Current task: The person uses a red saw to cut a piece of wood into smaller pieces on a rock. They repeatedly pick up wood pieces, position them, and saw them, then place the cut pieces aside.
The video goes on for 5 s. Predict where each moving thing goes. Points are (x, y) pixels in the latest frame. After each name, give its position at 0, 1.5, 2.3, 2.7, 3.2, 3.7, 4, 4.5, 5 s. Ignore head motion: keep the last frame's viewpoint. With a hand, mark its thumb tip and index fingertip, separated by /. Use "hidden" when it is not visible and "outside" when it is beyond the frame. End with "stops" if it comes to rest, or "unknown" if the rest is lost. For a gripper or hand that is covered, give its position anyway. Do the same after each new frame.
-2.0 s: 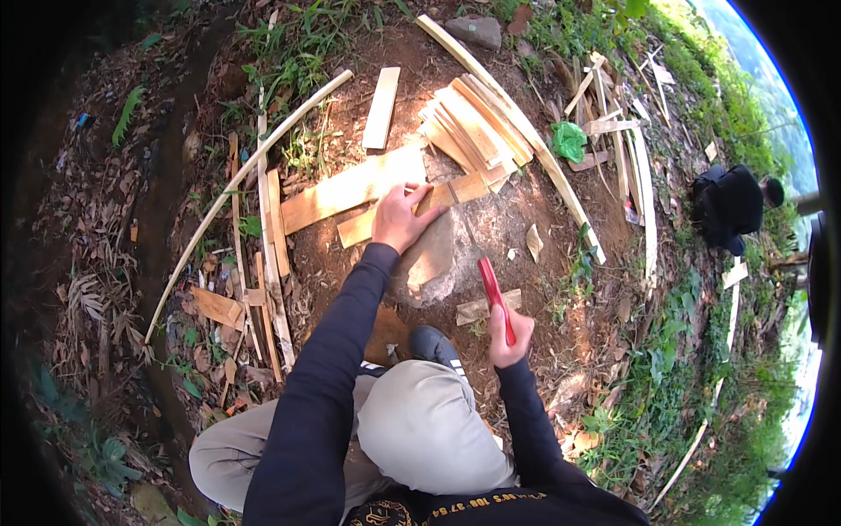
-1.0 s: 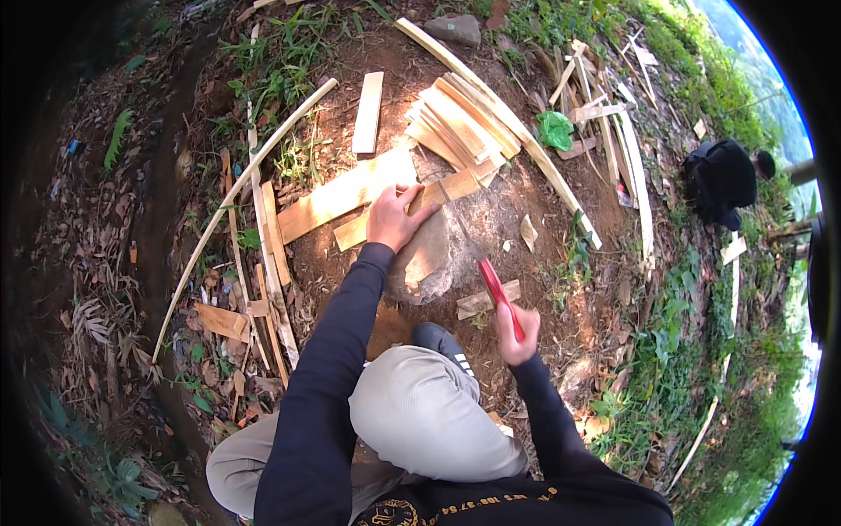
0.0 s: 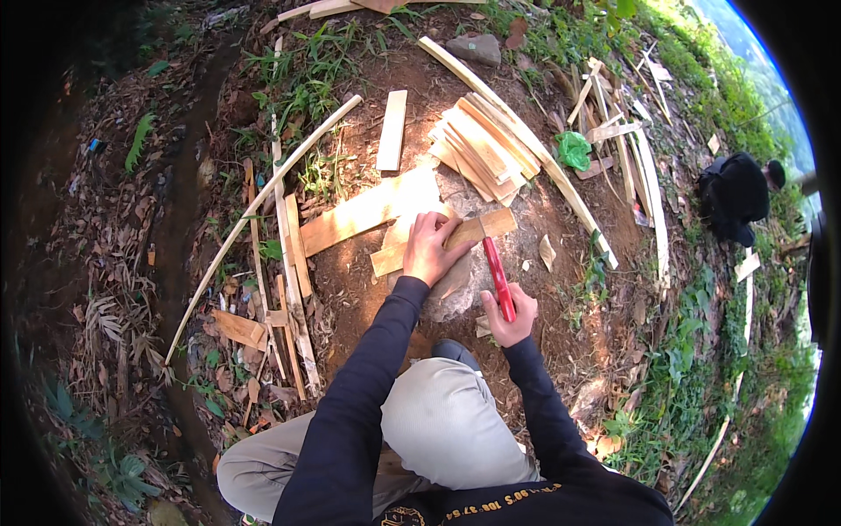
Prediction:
hand saw with red handle: (489, 243) (490, 263) (486, 242) (500, 290) (488, 258) (480, 239) (477, 221) (512, 268) (536, 283)
short flat wooden slat: (440, 242) (429, 238) (432, 236) (431, 235) (429, 238) (428, 237) (426, 227) (422, 245) (417, 243)
left hand: (468, 242)/(457, 220) (456, 226)/(451, 216) (458, 226)/(453, 216) (459, 222)/(453, 213) (455, 227)/(449, 219) (456, 223)/(450, 214) (454, 212)/(447, 204) (466, 235)/(461, 225) (460, 244)/(455, 218)
right hand: (483, 291)/(495, 300) (501, 305)/(497, 320) (502, 289)/(496, 288) (513, 342)/(505, 330) (506, 307)/(496, 308) (498, 286)/(495, 301) (495, 267)/(490, 280) (524, 322)/(517, 339) (543, 341)/(539, 350)

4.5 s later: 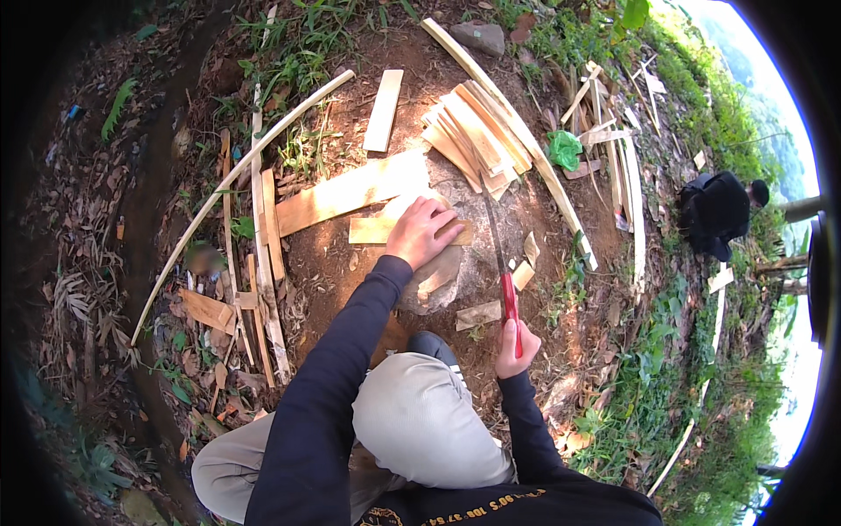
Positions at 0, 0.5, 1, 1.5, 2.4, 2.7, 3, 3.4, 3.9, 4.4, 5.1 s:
hand saw with red handle: (502, 263) (528, 280) (510, 277) (496, 267) (491, 274) (489, 253) (491, 229) (483, 254) (501, 274) (506, 272) (492, 262)
short flat wooden slat: (410, 231) (405, 229) (400, 234) (397, 218) (406, 237) (408, 232) (409, 224) (405, 238) (407, 232) (396, 220) (397, 218)
left hand: (457, 225)/(453, 214) (451, 234)/(448, 205) (451, 228)/(441, 207) (440, 204)/(439, 196) (451, 232)/(445, 207) (452, 228)/(447, 204) (453, 219)/(448, 195) (449, 240)/(446, 217) (454, 237)/(447, 207) (442, 221)/(440, 209) (445, 214)/(439, 201)
right hand: (512, 319)/(502, 335) (532, 340)/(526, 349) (513, 342)/(512, 355) (504, 328)/(501, 338) (501, 327)/(500, 343) (504, 303)/(494, 319) (507, 277)/(499, 298) (496, 301)/(488, 320) (507, 320)/(500, 331) (509, 330)/(509, 343) (498, 319)/(495, 334)

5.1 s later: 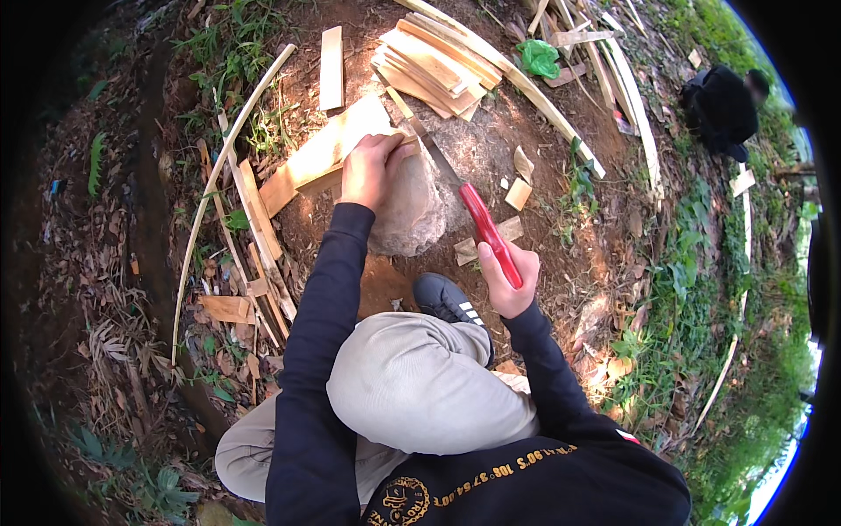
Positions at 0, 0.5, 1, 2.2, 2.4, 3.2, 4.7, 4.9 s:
hand saw with red handle: (460, 184) (452, 179) (453, 170) (453, 188) (485, 185) (451, 206) (475, 176) (459, 183)
short flat wooden slat: (359, 167) (360, 166) (360, 168) (368, 166) (360, 171) (365, 186) stops
left hand: (407, 148)/(399, 138) (411, 147)/(401, 138) (410, 148)/(404, 137) (410, 145)/(400, 135) (408, 157)/(402, 143) (398, 181)/(379, 160) (406, 170)/(390, 156) (411, 169)/(393, 151)
right hand: (481, 244)/(484, 262) (472, 241)/(480, 257) (472, 229)/(476, 245) (472, 241)/(471, 246) (496, 247)/(496, 253) (478, 267)/(485, 275) (496, 240)/(496, 245) (483, 243)/(484, 247)

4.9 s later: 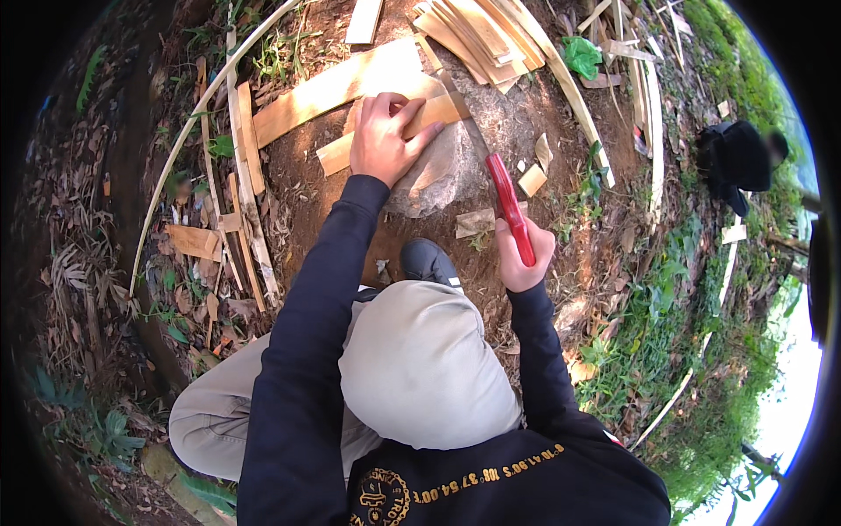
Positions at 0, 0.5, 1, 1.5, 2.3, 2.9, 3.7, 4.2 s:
hand saw with red handle: (489, 154) (479, 148) (467, 148) (510, 176) (473, 156) (478, 156) (507, 175) (500, 174)
left hand: (437, 126)/(421, 102) (439, 127)/(421, 104) (433, 127)/(415, 103) (434, 127)/(416, 103) (436, 122)/(417, 100) (436, 129)/(419, 105) (436, 126)/(416, 95) (449, 138)/(424, 74)
right hand: (500, 223)/(499, 228) (496, 229)/(495, 232) (489, 222)/(485, 219) (509, 248)/(509, 249) (493, 233)/(495, 239) (493, 225)/(494, 227) (489, 245)/(503, 246) (508, 102)/(504, 119)

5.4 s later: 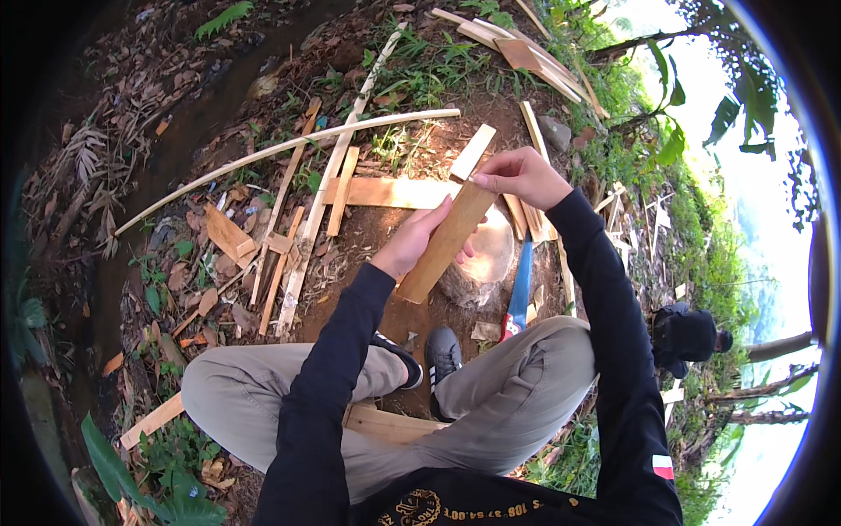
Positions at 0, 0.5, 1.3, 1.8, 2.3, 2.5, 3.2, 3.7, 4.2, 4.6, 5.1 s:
short flat wooden slat: (448, 241) (430, 262) (428, 266) (444, 228) (524, 229) (535, 228) (525, 213) (531, 215) (537, 246) (534, 211) (529, 235)
left hand: (446, 196)/(475, 214) (433, 210)/(463, 227) (432, 220)/(460, 235) (402, 193)/(430, 186) (491, 233)/(496, 226) (484, 273)/(480, 269) (477, 270)/(446, 244) (466, 271)/(445, 245) stops
right hand: (478, 181)/(475, 181) (466, 176)/(466, 181) (478, 194)/(478, 191) (463, 241)/(463, 237) (567, 210)/(549, 214) (567, 211)/(559, 219) (522, 198)/(518, 213) (516, 209)/(516, 217) (528, 223)/(527, 234) (519, 221)/(520, 230) (518, 220)/(521, 225)

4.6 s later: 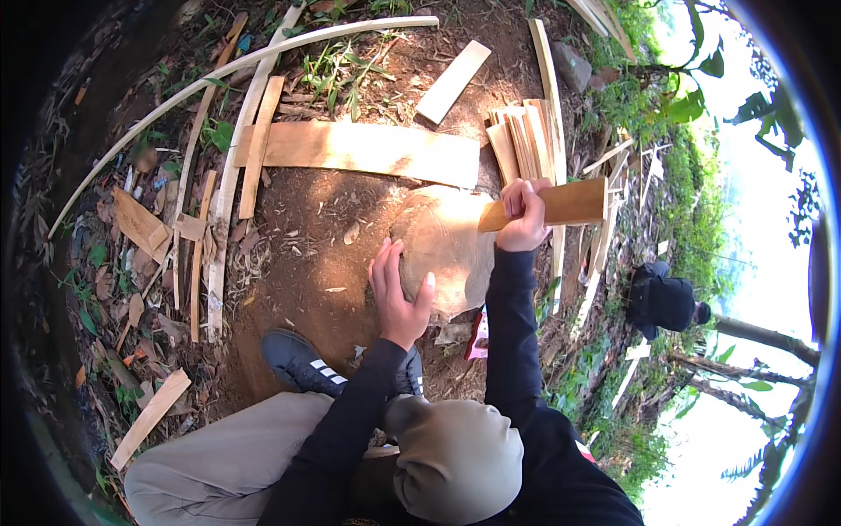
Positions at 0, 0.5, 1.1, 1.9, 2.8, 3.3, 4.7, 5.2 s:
hand saw with red handle: (480, 331) (480, 331) (480, 331) (480, 331) (480, 331) (499, 292) (513, 321) (510, 325)
short flat wooden slat: (545, 206) (532, 249) (551, 294) (618, 335) (572, 275) (487, 259) (444, 221) (445, 223)
left hand: (429, 280)/(398, 245) (427, 273)/(396, 238) (501, 310)/(505, 284) (611, 353)/(585, 362) (587, 325)/(606, 250) (547, 269)/(534, 201) (474, 257)/(472, 243) (481, 257)/(471, 242)
right hand: (519, 218)/(518, 234) (517, 222)/(521, 230) (584, 280)/(575, 297) (643, 301)/(637, 287) (544, 267)/(534, 257) (471, 344)/(471, 346) (517, 389)/(500, 397) (520, 381)/(502, 391)

